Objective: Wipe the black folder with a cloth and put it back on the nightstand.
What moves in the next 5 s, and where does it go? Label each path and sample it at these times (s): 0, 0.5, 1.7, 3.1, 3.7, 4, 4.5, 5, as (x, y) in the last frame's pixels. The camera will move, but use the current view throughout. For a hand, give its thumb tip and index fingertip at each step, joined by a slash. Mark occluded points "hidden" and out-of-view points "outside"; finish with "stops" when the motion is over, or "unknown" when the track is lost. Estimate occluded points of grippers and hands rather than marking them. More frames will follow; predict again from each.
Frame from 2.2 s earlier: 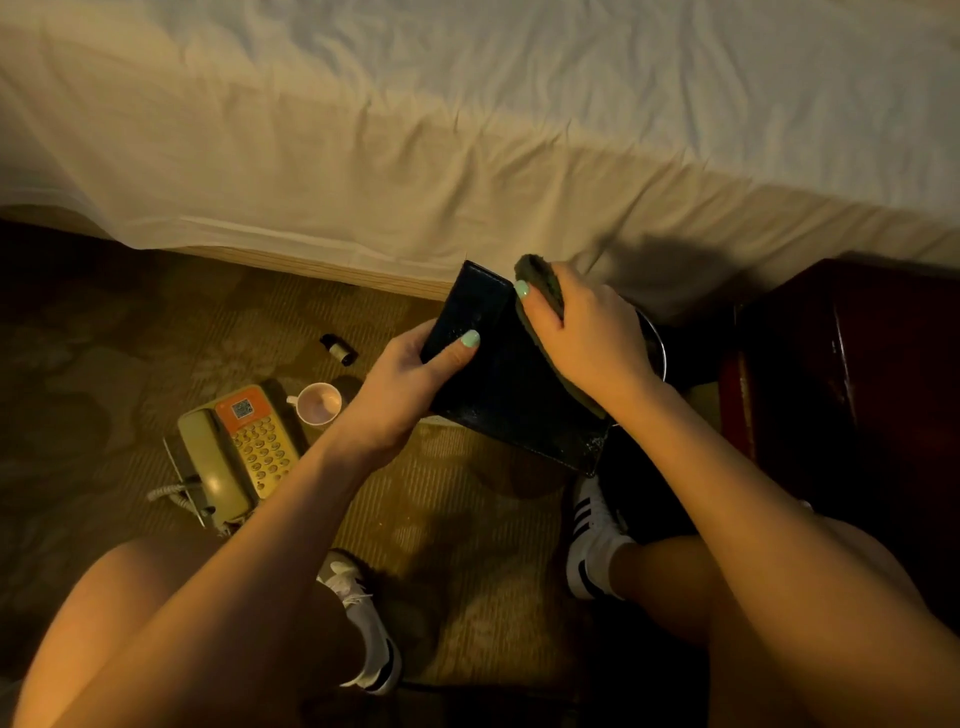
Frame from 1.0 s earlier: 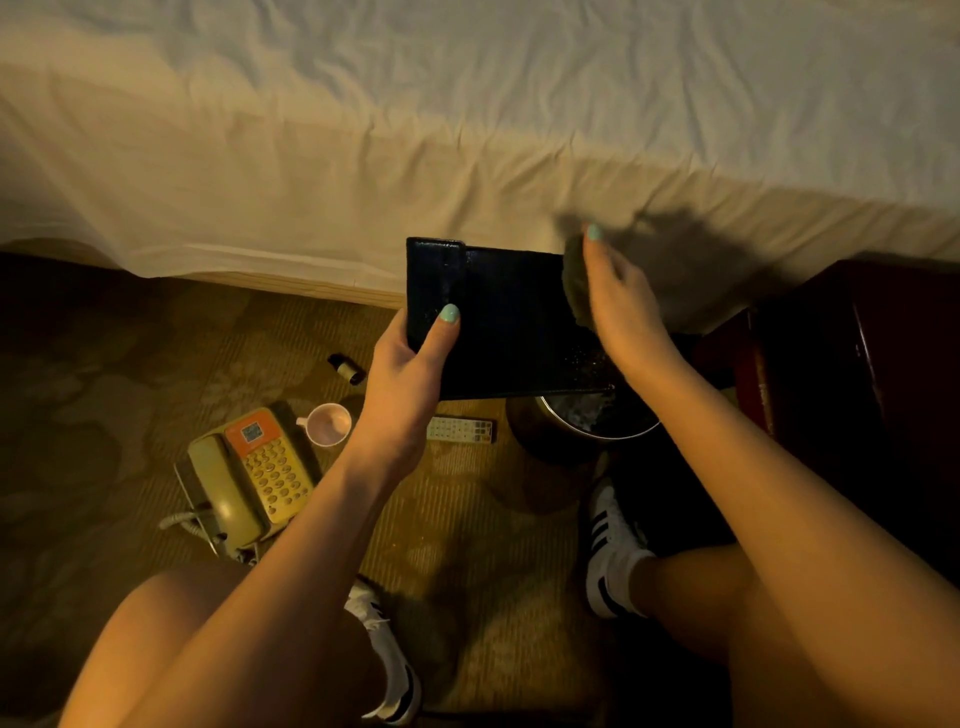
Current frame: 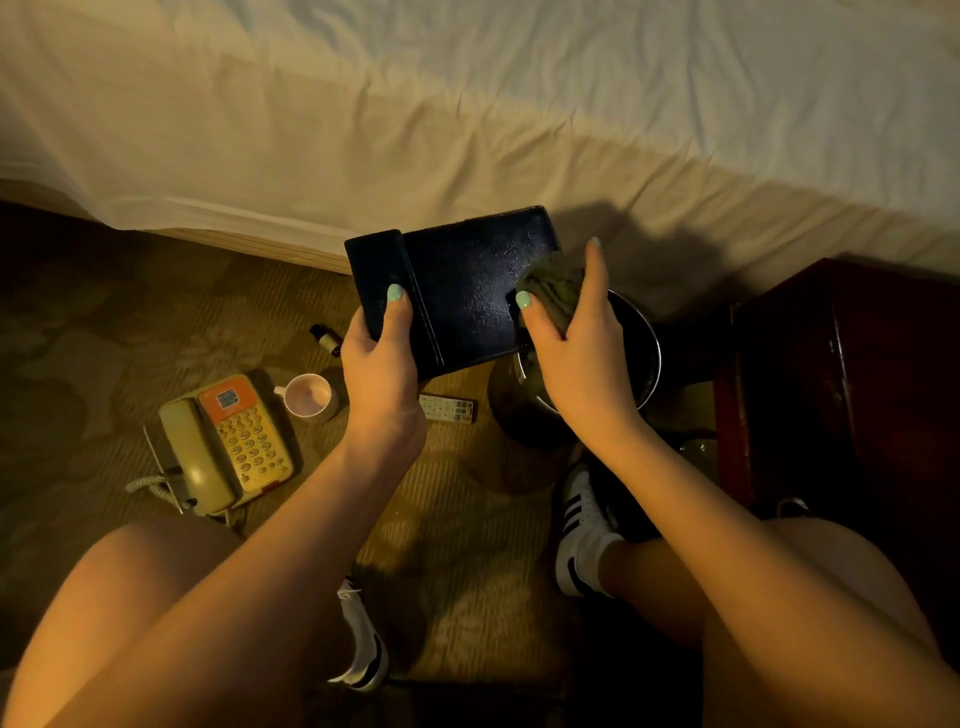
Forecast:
black leather folder: (456, 290) (459, 279) (499, 323) (490, 361) (473, 383) (474, 393) (448, 362) (450, 360)
dark green cloth: (552, 293) (585, 302) (612, 298) (485, 302) (457, 304) (486, 293) (531, 351) (439, 318)
left hand: (403, 291)/(409, 280) (406, 285)/(405, 268) (438, 299)/(452, 286) (415, 279)/(463, 282) (415, 289)/(474, 286) (403, 306)/(438, 297) (369, 275)/(399, 262) (377, 282)/(436, 282)
right hand: (524, 297)/(594, 235) (580, 263)/(590, 253) (576, 293)/(564, 279) (478, 296)/(485, 274) (435, 294)/(443, 289) (485, 280)/(489, 277) (542, 316)/(541, 351) (423, 335)/(420, 296)

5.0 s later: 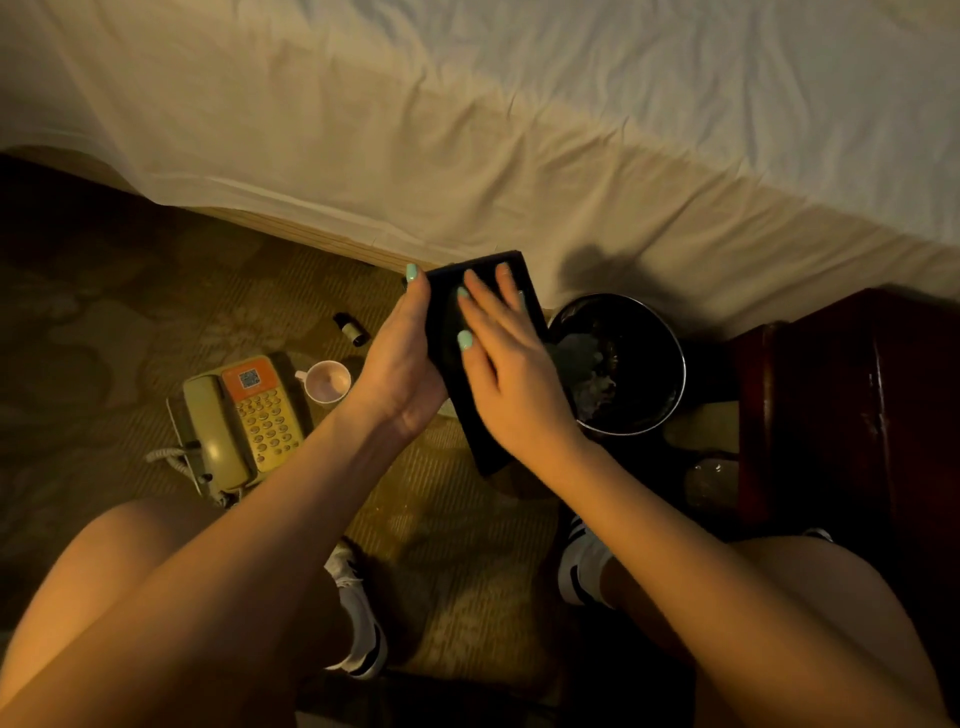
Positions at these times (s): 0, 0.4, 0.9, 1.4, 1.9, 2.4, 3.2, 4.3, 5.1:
black leather folder: (483, 360) (466, 332) (473, 341) (483, 336) (480, 342) (488, 320) (502, 343) (577, 372) (667, 330)
dark green cloth: (477, 318) (490, 371) (530, 340) (599, 301) (494, 343) (543, 342) (629, 291) (621, 311) (847, 320)
left hand: (419, 277)/(475, 282) (371, 268)/(440, 275) (385, 276)/(449, 275) (410, 264)/(443, 274) (399, 275)/(440, 282) (398, 271)/(450, 267) (446, 264)/(469, 269) (563, 286)/(601, 295) (653, 336)/(650, 340)
right hand: (462, 334)/(459, 295) (456, 405)/(440, 356) (521, 340)/(536, 288) (636, 252)/(613, 261) (468, 377)/(468, 321) (516, 373)/(554, 320) (641, 258)/(619, 265) (584, 311)/(584, 302) (818, 309)/(802, 304)

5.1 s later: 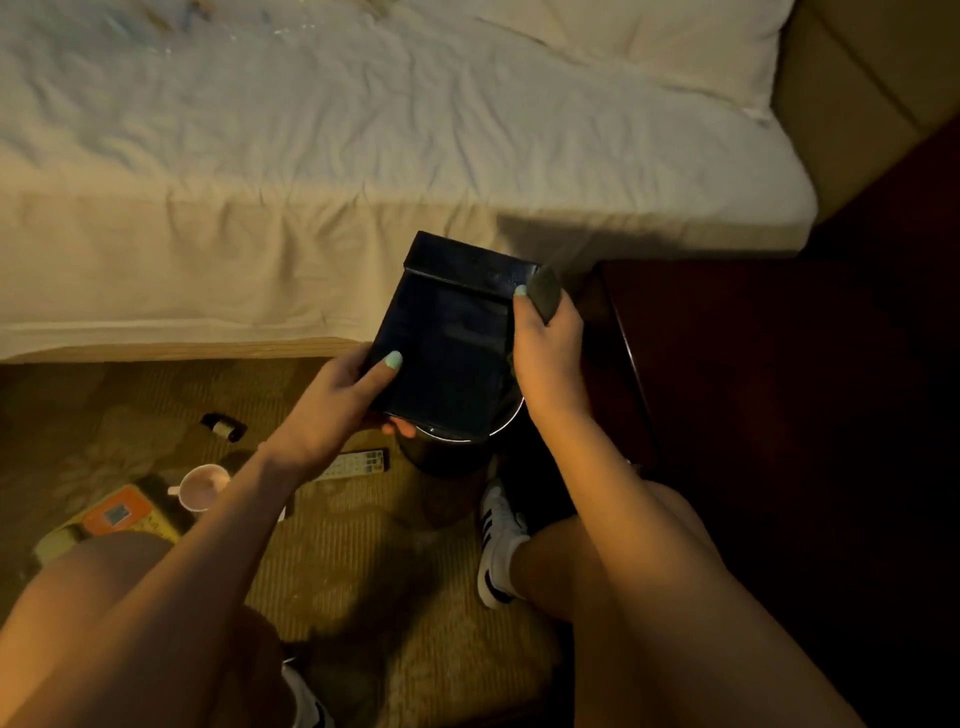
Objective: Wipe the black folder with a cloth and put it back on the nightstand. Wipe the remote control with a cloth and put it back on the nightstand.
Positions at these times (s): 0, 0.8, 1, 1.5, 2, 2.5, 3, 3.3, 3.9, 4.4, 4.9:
black leather folder: (454, 338) (767, 382) (815, 411) (877, 576) (884, 642) (888, 613) (854, 611) (854, 611) hidden hidden hidden
dark green cloth: (543, 293) (913, 500) outside outside outside outside outside outside (303, 427) (332, 424) (371, 457)
left hand: (398, 351)/(414, 353) (836, 495)/(806, 454) (884, 481)/(853, 451) (944, 606)/(929, 584) (939, 704)/(932, 620) outside/(957, 630) (932, 595)/(951, 509) (730, 497)/(746, 390) (145, 501)/(97, 441) (277, 464)/(255, 424) (324, 487)/(312, 453)
right hand: (519, 291)/(513, 291) (929, 508)/(925, 437) outside outside outside outside outside outside (277, 417)/(293, 382) (318, 418)/(332, 406) (361, 450)/(366, 439)

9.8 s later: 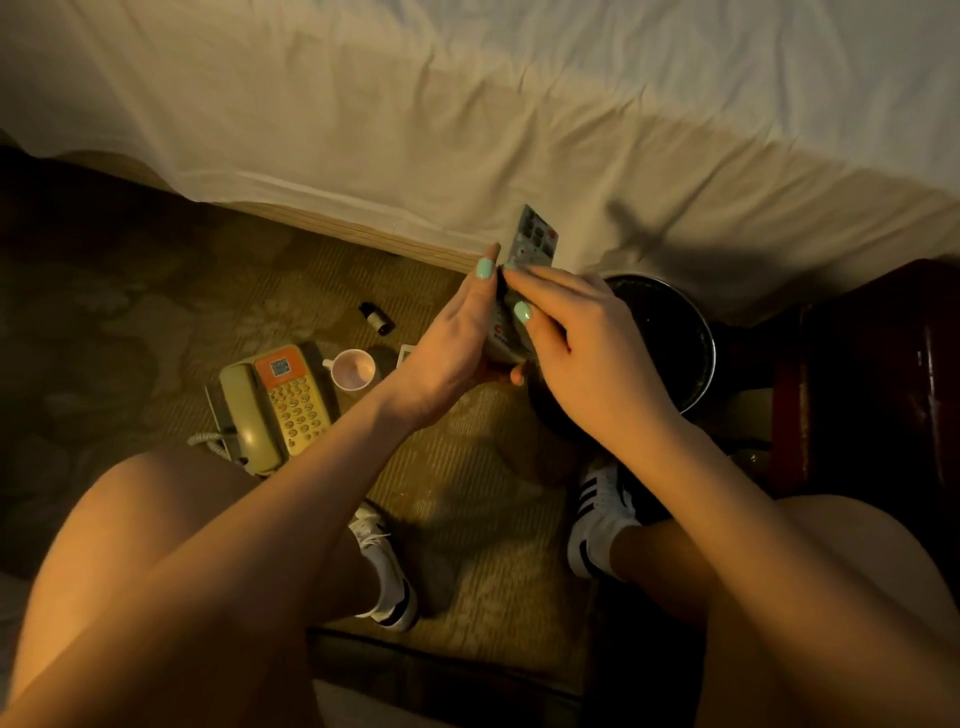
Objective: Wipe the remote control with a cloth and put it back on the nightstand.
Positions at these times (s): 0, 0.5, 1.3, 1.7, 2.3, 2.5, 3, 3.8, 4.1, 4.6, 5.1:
dark green cloth: (522, 308) (514, 396) (538, 362) (515, 343) (541, 284) (572, 255) (665, 220) (621, 291) (554, 313) (545, 331) (510, 319)
gray TV remote control: (521, 282) (467, 209) (468, 220) (529, 238) (542, 270) (536, 278) (525, 274) (535, 271) (488, 283) (487, 316) (477, 290)
left hand: (497, 267)/(517, 245) (423, 208)/(479, 207) (428, 221)/(473, 211) (473, 247)/(522, 239) (504, 261)/(553, 267) (499, 265)/(552, 269) (488, 265)/(530, 272) (516, 267)/(481, 216) (458, 212)/(455, 222) (441, 212)/(464, 240) (448, 229)/(470, 251)
right hand: (528, 304)/(509, 259) (503, 403)/(478, 371) (513, 355)/(494, 329) (485, 330)/(482, 293) (527, 267)/(533, 258) (558, 229)/(563, 225) (705, 166)/(697, 160) (600, 222)/(591, 236) (539, 262)/(544, 268) (551, 291)/(529, 287) (484, 315)/(506, 257)

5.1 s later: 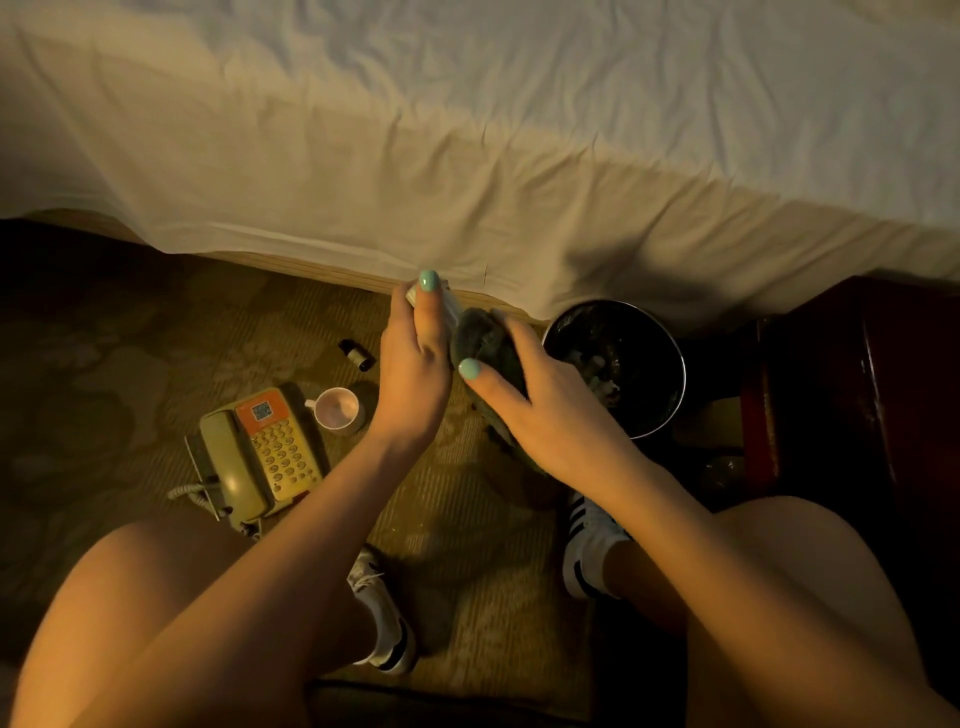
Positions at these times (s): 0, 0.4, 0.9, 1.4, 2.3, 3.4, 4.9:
dark green cloth: (489, 360) (484, 348) (504, 311) (556, 381) outside outside outside
gray TV remote control: (456, 333) (493, 404) (513, 391) (526, 340) outside outside outside
left hand: (424, 280)/(447, 297) (443, 305)/(469, 315) (458, 287)/(480, 316) (470, 259)/(471, 284) (823, 339)/(747, 349) outside outside
right hand: (465, 361)/(481, 301) (483, 314)/(469, 329) (493, 282)/(476, 301) (522, 381)/(516, 312) outside outside outside

